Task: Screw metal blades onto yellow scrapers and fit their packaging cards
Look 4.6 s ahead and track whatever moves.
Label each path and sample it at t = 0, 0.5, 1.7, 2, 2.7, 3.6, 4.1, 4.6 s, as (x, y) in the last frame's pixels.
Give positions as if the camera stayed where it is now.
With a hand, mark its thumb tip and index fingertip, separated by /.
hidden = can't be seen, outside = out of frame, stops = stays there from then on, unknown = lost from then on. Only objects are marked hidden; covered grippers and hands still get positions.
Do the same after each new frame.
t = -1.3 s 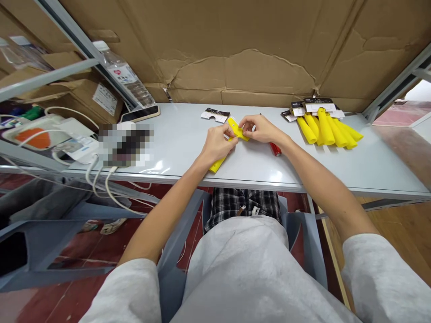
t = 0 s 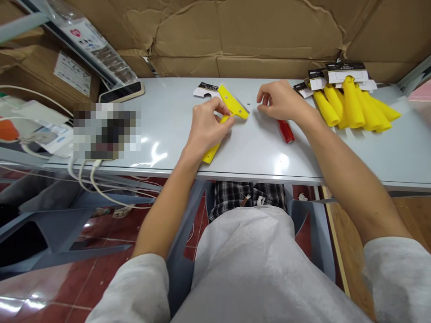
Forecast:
yellow scraper with metal blade: (223, 127) (221, 121) (223, 126) (220, 134) (229, 146) (235, 147) (239, 148) (245, 148)
left hand: (234, 120)/(229, 115) (231, 125)/(227, 107) (225, 134)/(235, 120) (228, 131)/(236, 117) (228, 133)/(219, 115) (237, 133)/(227, 114) (244, 135)/(237, 114) (249, 135)/(245, 114)
right hand: (254, 109)/(257, 104) (262, 111)/(265, 106) (254, 105)/(253, 107) (259, 107)/(255, 109) (257, 107)/(251, 107) (226, 116)/(233, 110) (232, 115)/(233, 110) (237, 114)/(239, 108)

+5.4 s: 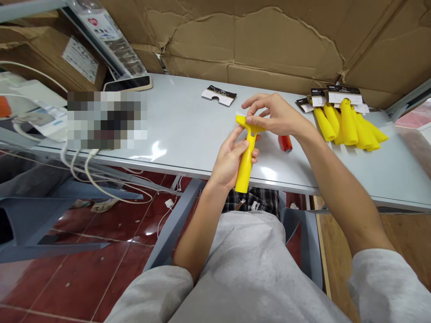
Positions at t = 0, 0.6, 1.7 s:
red-handled screwdriver: (284, 138) (284, 138) (285, 16)
right hand: (243, 119)/(248, 122) (275, 110)/(278, 113) outside

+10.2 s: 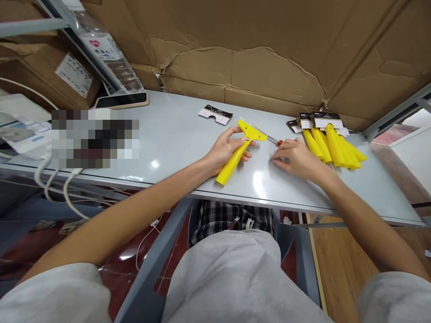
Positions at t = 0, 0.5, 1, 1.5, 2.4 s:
yellow scraper with metal blade: (240, 151) (241, 152) (242, 155) (243, 156) (250, 177)
left hand: (249, 139)/(247, 131) (249, 139)/(248, 132) (252, 142)/(252, 136) (254, 143)/(253, 136) (253, 156)/(252, 151)
right hand: (274, 162)/(272, 163) (275, 159)/(270, 160) (270, 145)/(268, 145) (254, 133)/(254, 130) (284, 149)/(288, 139)

